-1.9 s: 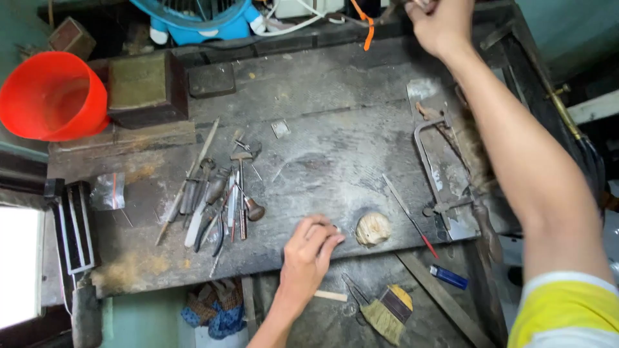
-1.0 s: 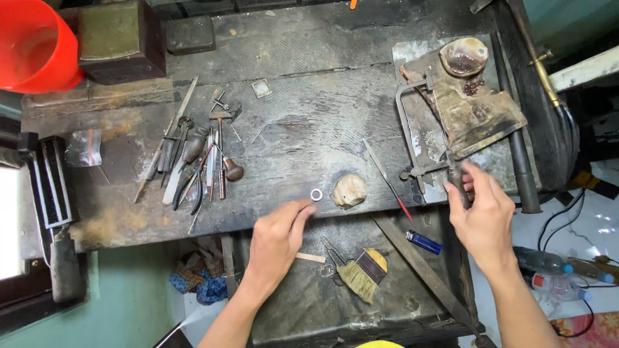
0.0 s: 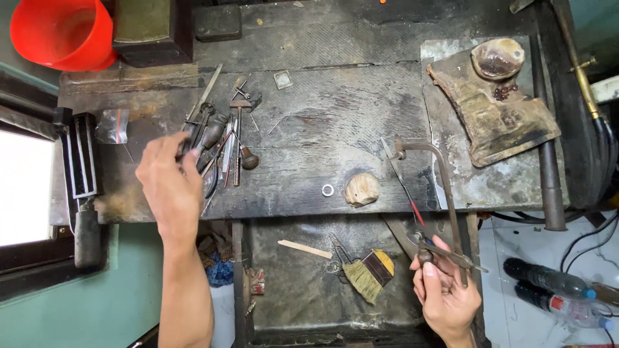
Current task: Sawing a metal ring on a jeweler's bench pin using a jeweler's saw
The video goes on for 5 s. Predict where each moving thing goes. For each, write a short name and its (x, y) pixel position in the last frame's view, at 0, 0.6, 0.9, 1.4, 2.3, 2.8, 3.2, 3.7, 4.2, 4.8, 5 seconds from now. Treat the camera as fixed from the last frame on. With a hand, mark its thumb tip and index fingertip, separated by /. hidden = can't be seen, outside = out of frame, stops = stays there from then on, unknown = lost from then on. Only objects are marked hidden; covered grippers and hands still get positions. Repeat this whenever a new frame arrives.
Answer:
jeweler's saw: (447, 208) (461, 219) (467, 221) (446, 215) (348, 243) (412, 205) (412, 201) (383, 205) (370, 201) (370, 198) (352, 200)
silver ring: (328, 190) (328, 190) (328, 190) (328, 190) (328, 190) (328, 190) (342, 189) (342, 187) (343, 189) stops
flat white stick: (190, 163) (190, 163) (193, 159) (194, 180) (308, 221) (212, 155) stops
left hand: (188, 150)/(188, 134) (200, 156)/(200, 145) (195, 173)/(177, 171) (180, 207)/(186, 198) (297, 237)/(311, 236) (281, 180)/(278, 171) (347, 192)/(349, 185) (347, 188)/(348, 181) (348, 194)/(348, 182) (344, 191)/(343, 184) (342, 194)/(343, 190)
right hand: (428, 266)/(438, 237) (432, 269)/(443, 246) (433, 272)/(447, 248) (420, 270)/(429, 247) (360, 295)/(365, 273) (392, 261)/(404, 237) (392, 263)/(404, 236) (376, 265)/(388, 234) (371, 258)/(378, 237) (370, 246)/(371, 235) (365, 243)/(368, 226)

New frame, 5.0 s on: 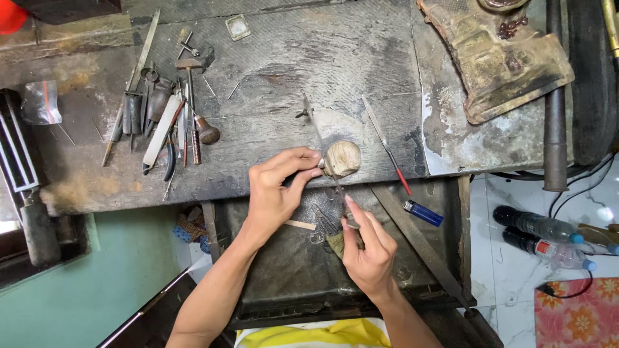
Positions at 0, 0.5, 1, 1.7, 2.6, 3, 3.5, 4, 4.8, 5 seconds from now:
jeweler's saw: (331, 172) (317, 173) (326, 170) (312, 170) (311, 168) (312, 169) (311, 169) (332, 185) (334, 170) (329, 170)
left hand: (317, 168)/(318, 162) (309, 168)/(311, 173) (315, 168)/(311, 161) (307, 164)/(311, 172) (307, 162)/(311, 172) (306, 163)/(311, 173) (305, 162)/(310, 171) (313, 163)/(314, 163) (320, 168)/(321, 153) (321, 165)/(320, 159)
right hand: (346, 219)/(348, 201) (346, 220)/(343, 200) (349, 219)/(347, 203) (342, 217)/(337, 200) (340, 216)/(337, 199) (342, 215)/(337, 198) (341, 216)/(337, 198) (350, 230)/(351, 213) (347, 222)/(351, 205) (348, 221)/(348, 205)

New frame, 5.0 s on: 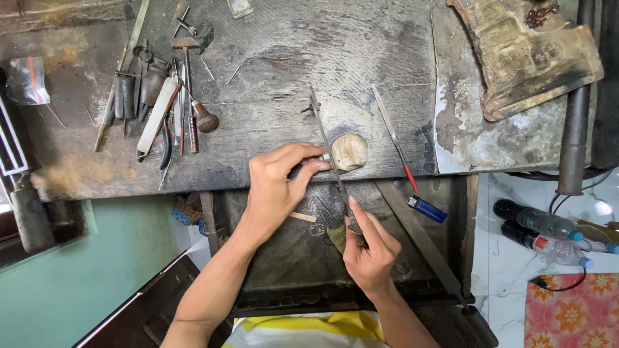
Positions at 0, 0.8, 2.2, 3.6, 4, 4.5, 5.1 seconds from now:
jeweler's saw: (334, 164) (315, 168) (316, 171) (495, 143) (494, 142) (494, 140) (422, 129)
silver ring: (326, 157) (323, 158) (321, 158) (362, 198) (361, 197) (360, 197) (333, 158)
left hand: (326, 161)/(325, 154) (312, 161)/(318, 164) (322, 160)/(322, 160) (355, 200)/(360, 188) (353, 202)/(354, 182) (351, 200)/(352, 180) (329, 160)/(334, 153)
right hand: (351, 218)/(352, 203) (344, 215)/(341, 198) (348, 214)/(340, 196) (367, 205)/(405, 165) (369, 204)/(407, 165) (368, 205)/(405, 164) (367, 211)/(394, 176)

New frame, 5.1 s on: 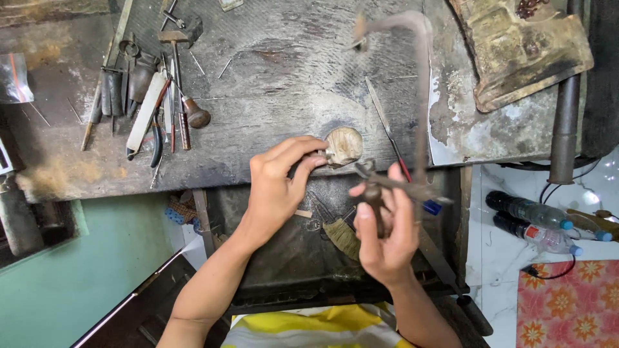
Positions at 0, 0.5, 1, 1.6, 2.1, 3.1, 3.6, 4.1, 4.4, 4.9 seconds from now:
jeweler's saw: (416, 121) (358, 156) (345, 158) (342, 157) (340, 157) (339, 159) (364, 149) (361, 144) (362, 164) (350, 153)
right hand: (363, 204)/(388, 169) (353, 219)/(353, 203) (345, 220)/(345, 203) (343, 221)/(344, 203) (344, 222)/(344, 205) (344, 220)/(344, 204) (350, 216)/(348, 197) (345, 211)/(343, 190) (347, 232)/(346, 210) (345, 222)/(345, 204)

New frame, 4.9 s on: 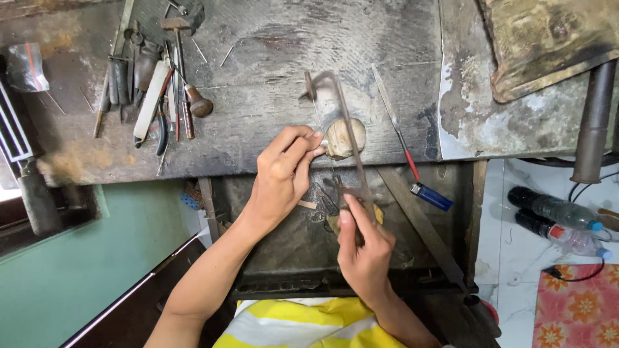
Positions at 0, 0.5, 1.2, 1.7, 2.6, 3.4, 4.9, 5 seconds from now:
jeweler's saw: (353, 145) (349, 169) (348, 170) (337, 144) (347, 169) (349, 170) (357, 136) (356, 137)
right hand: (344, 216)/(346, 198) (353, 233)/(353, 217) (354, 233)/(354, 214) (347, 204)/(344, 187) (356, 232)/(354, 212) (358, 230)/(357, 211) (351, 205)/(348, 185) (348, 205)/(346, 185)

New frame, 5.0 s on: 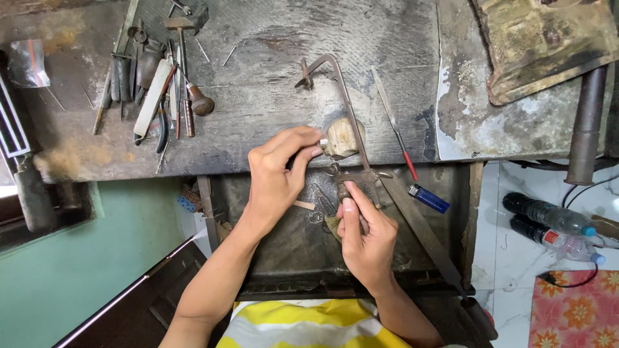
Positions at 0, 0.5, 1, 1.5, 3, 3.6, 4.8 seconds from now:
jeweler's saw: (356, 135) (353, 151) (340, 131) (350, 161) (341, 142) (350, 160) (341, 136)
left hand: (316, 144)/(320, 137) (318, 145)/(321, 140) (315, 142)/(317, 141) (315, 143)/(316, 143) (316, 145)/(315, 147) stops
right hand: (347, 203)/(345, 184) (355, 222)/(352, 202) (346, 201)/(344, 181) (360, 233)/(358, 210) (350, 210)/(348, 188) (356, 227)/(356, 205) (345, 204)/(345, 184)

